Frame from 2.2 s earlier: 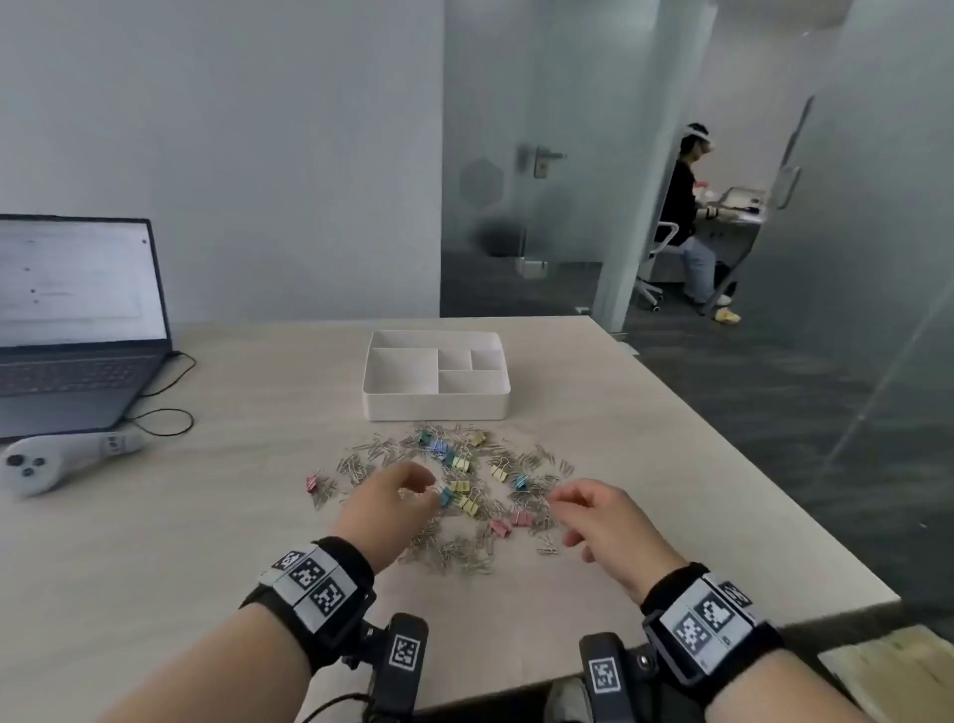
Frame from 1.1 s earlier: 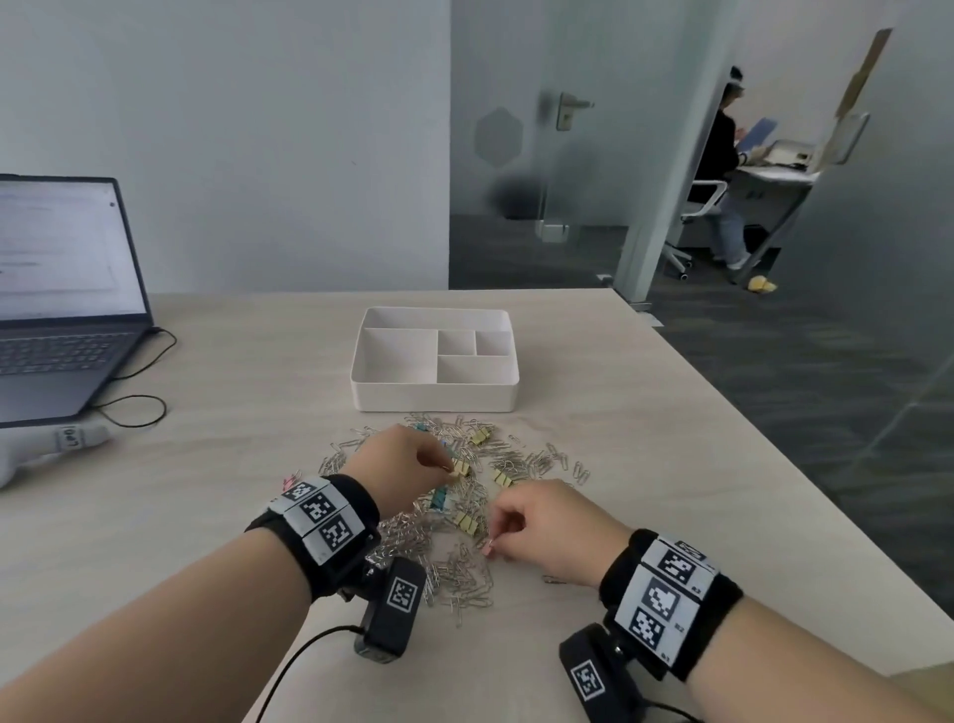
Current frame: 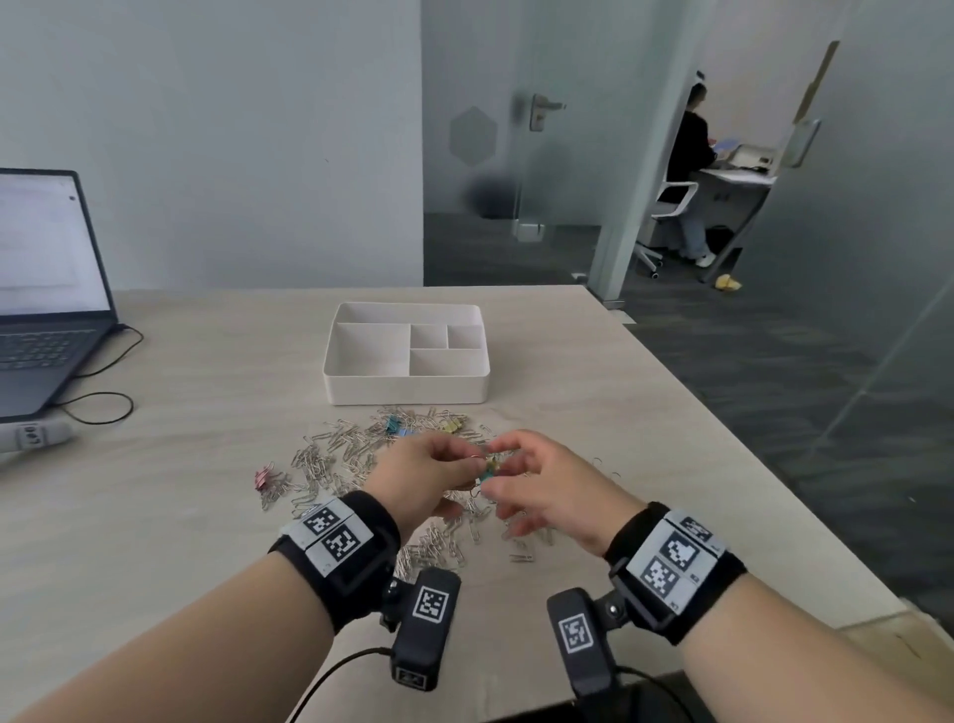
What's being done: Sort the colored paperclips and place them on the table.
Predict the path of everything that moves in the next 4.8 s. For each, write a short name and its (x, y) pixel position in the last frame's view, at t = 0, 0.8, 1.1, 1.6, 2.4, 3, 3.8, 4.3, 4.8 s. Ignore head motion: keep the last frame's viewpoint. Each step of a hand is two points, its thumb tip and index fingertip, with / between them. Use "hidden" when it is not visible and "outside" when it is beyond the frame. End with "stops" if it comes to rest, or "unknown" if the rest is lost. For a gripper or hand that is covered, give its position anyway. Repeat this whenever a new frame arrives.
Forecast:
yellow binder clip: (490, 464) (606, 423) hidden hidden (633, 455) stops
yellow binder clip: (438, 508) (438, 508) (438, 508) (438, 508) (472, 469) hidden hidden hidden hidden
teal binder clip: (495, 477) (495, 477) (495, 477) (495, 477) (493, 475) (555, 458) (662, 476) stops
teal binder clip: (484, 479) hidden hidden hidden (636, 470) stops
left hand: (484, 464)/(480, 462) (338, 440)/(340, 438) (285, 466)/(277, 458) (345, 428)/(334, 437) (469, 477)/(459, 474) (504, 475)/(481, 475) (517, 476)/(515, 483) (440, 463)/(443, 471) (413, 422)/(414, 416)
right hand: (484, 486)/(486, 452) (601, 434)/(599, 424) (623, 465)/(618, 458) (517, 439)/(519, 448) (505, 464)/(489, 466) (552, 441)/(556, 456) (512, 491)/(508, 466) (594, 469)/(604, 473) (466, 441)/(465, 438)

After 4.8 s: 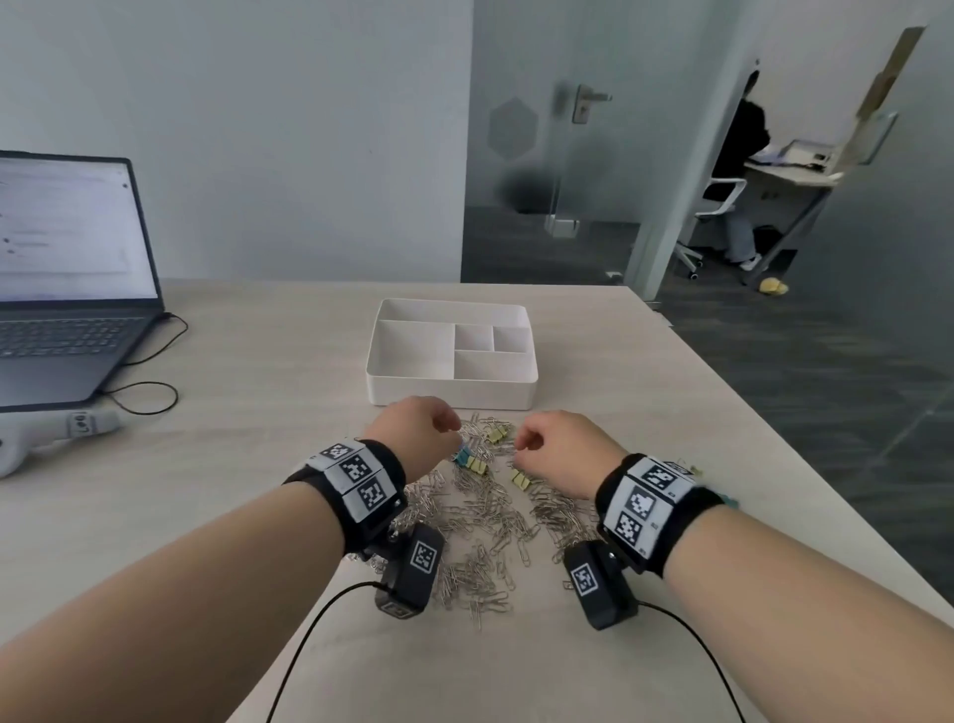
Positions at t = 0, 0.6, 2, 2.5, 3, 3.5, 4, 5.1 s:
teal binder clip: (462, 456) (462, 463) (592, 472) (629, 478) (668, 471) hidden hidden hidden
blue binder clip: hidden hidden (590, 503) (642, 515) hidden hidden hidden hidden
teal binder clip: (435, 431) (435, 431) (435, 431) (435, 431) (435, 431) (436, 431) (445, 427) (608, 464)
left hand: (459, 431)/(460, 423) (460, 446)/(466, 438) (579, 486)/(570, 481) (578, 513)/(574, 505) (466, 465)/(466, 471) (432, 417)/(437, 419) (435, 412)/(440, 421) (537, 502)/(541, 516)
right hand: (516, 454)/(514, 450) (483, 452)/(478, 453) (629, 465)/(625, 463) (620, 490)/(611, 471) (674, 469)/(673, 460) (519, 412)/(504, 412) (502, 432)/(497, 434) (687, 475)/(686, 475)

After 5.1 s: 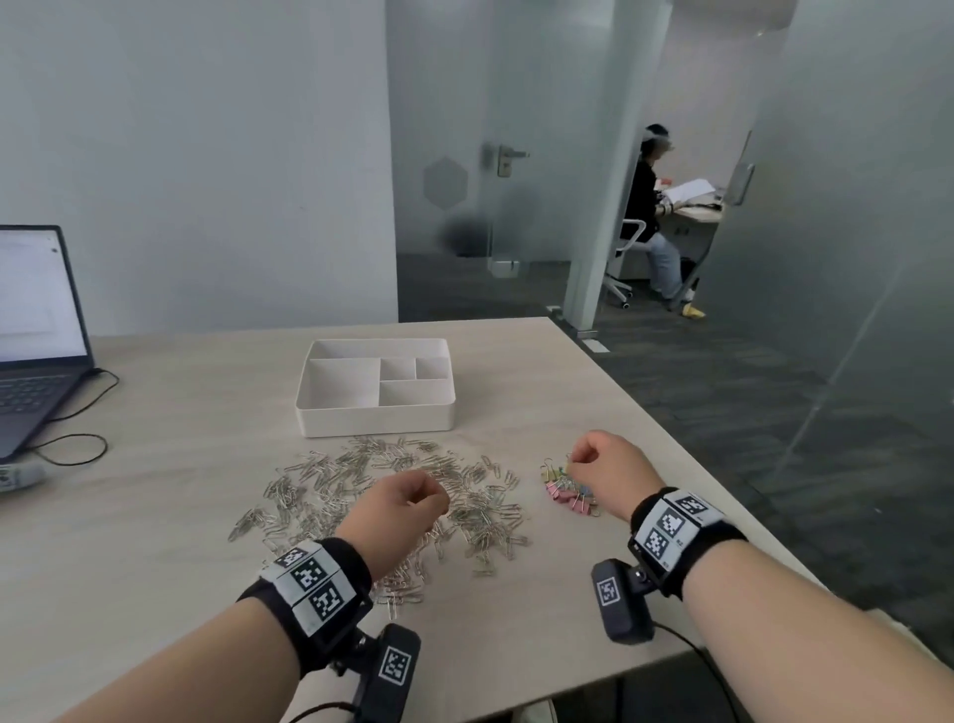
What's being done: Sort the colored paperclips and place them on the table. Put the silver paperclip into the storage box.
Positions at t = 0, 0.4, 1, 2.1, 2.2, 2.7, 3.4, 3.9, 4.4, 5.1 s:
pile of silver paperclips: (380, 504) (380, 504) (371, 516) (368, 526) (368, 526) (364, 535) (364, 535) (368, 533) stops
teal binder clip: (514, 465) (566, 472) hidden (556, 467) stops
left hand: (441, 498)/(444, 510) (384, 504)/(387, 515) (330, 549)/(283, 491) (334, 524)/(335, 517) (333, 510)/(334, 502) (319, 406)/(319, 402) (330, 387)/(335, 378) (316, 469)/(316, 475) (329, 504)/(319, 468) (340, 537)/(300, 479)
right hand: (575, 467)/(573, 467) (581, 469)/(577, 469) (460, 555)/(461, 477) (386, 516)/(379, 505) (390, 499)/(379, 492) (357, 406)/(354, 400) (353, 378)/(347, 375) (368, 462)/(346, 459) (441, 457)/(431, 441) (461, 495)/(467, 460)

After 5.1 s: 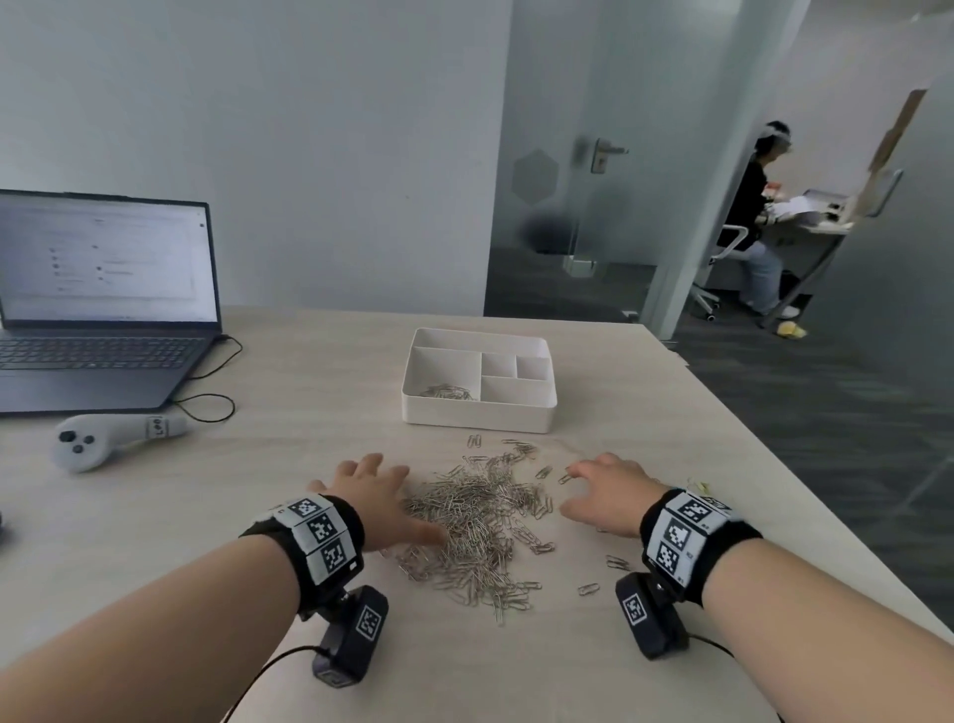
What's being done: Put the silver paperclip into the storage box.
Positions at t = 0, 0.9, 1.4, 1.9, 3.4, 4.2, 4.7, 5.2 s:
left hand: (450, 530)/(406, 465) (450, 531)/(455, 511) (437, 485)/(437, 484) (440, 372)/(435, 374) (448, 456)/(466, 456) (480, 473)/(499, 472) (452, 480)/(450, 453) (454, 510)/(439, 473)
right hand: (565, 504)/(568, 468) (475, 541)/(472, 517) (485, 494)/(481, 488) (464, 372)/(465, 367) (525, 435)/(503, 426) (521, 458)/(503, 436) (563, 477)/(548, 447) (510, 515)/(505, 476)

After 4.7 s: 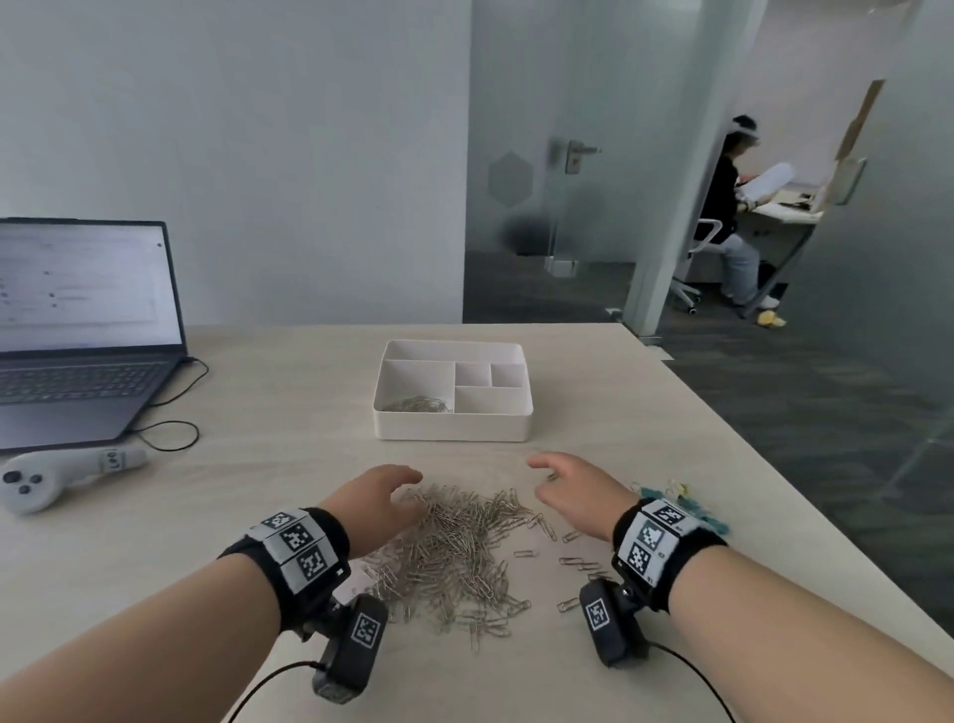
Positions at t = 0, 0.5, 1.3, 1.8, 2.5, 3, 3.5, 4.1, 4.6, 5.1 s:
left hand: (424, 498)/(423, 469) (427, 530)/(412, 491) (407, 546)/(392, 506) (400, 547)/(393, 507) (416, 554)/(393, 488) (441, 581)/(445, 532) (428, 531)/(438, 515) (410, 443)/(415, 438) (405, 372)/(408, 365) (408, 408)/(414, 409)
right hand: (539, 488)/(524, 457) (483, 533)/(479, 490) (544, 506)/(532, 485) (490, 514)/(480, 503) (455, 533)/(475, 485) (455, 572)/(450, 519) (458, 527)/(446, 517) (445, 444)/(443, 432) (424, 385)/(428, 376) (472, 411)/(473, 420)

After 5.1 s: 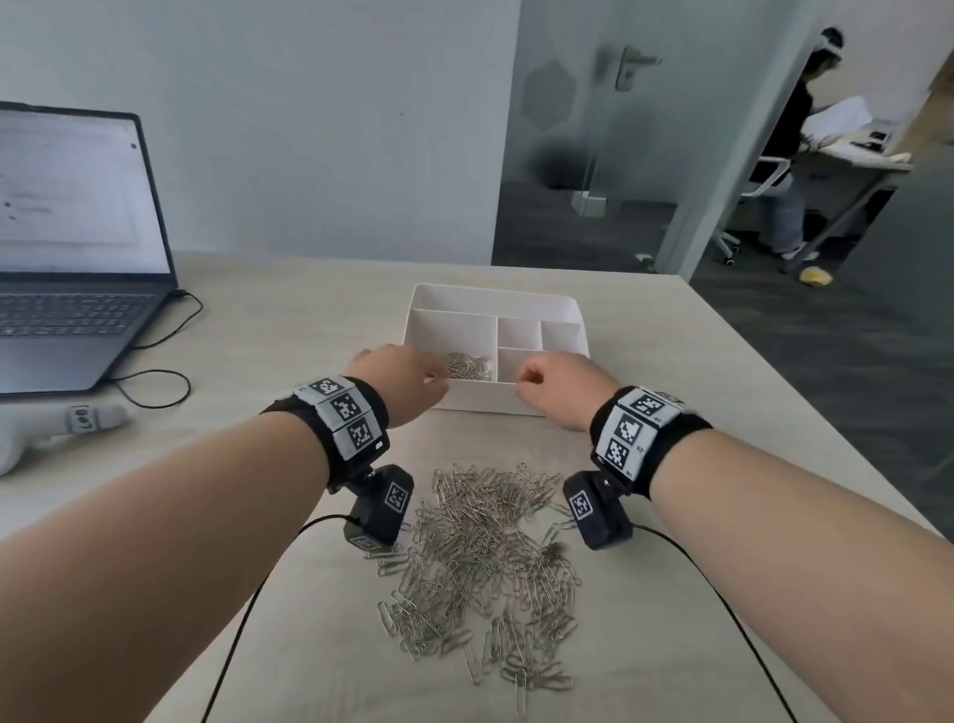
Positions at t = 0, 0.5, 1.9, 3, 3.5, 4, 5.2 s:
white storage box: (495, 349) (482, 381) stops
pile of silver paperclips: (484, 566) (484, 566) (492, 585) (476, 584) (476, 584) (494, 581) (478, 590)
left hand: (444, 375)/(448, 375) (429, 435)/(432, 410) (470, 557)/(472, 519) (409, 356)/(406, 344) (422, 400)/(429, 409) (451, 577)/(435, 559) (449, 699)/(432, 549)
right hand: (521, 382)/(520, 393) (533, 421)/(516, 417) (506, 550)/(490, 532) (451, 367)/(444, 359) (475, 378)/(464, 389) (563, 537)/(542, 506) (511, 686)/(509, 523)

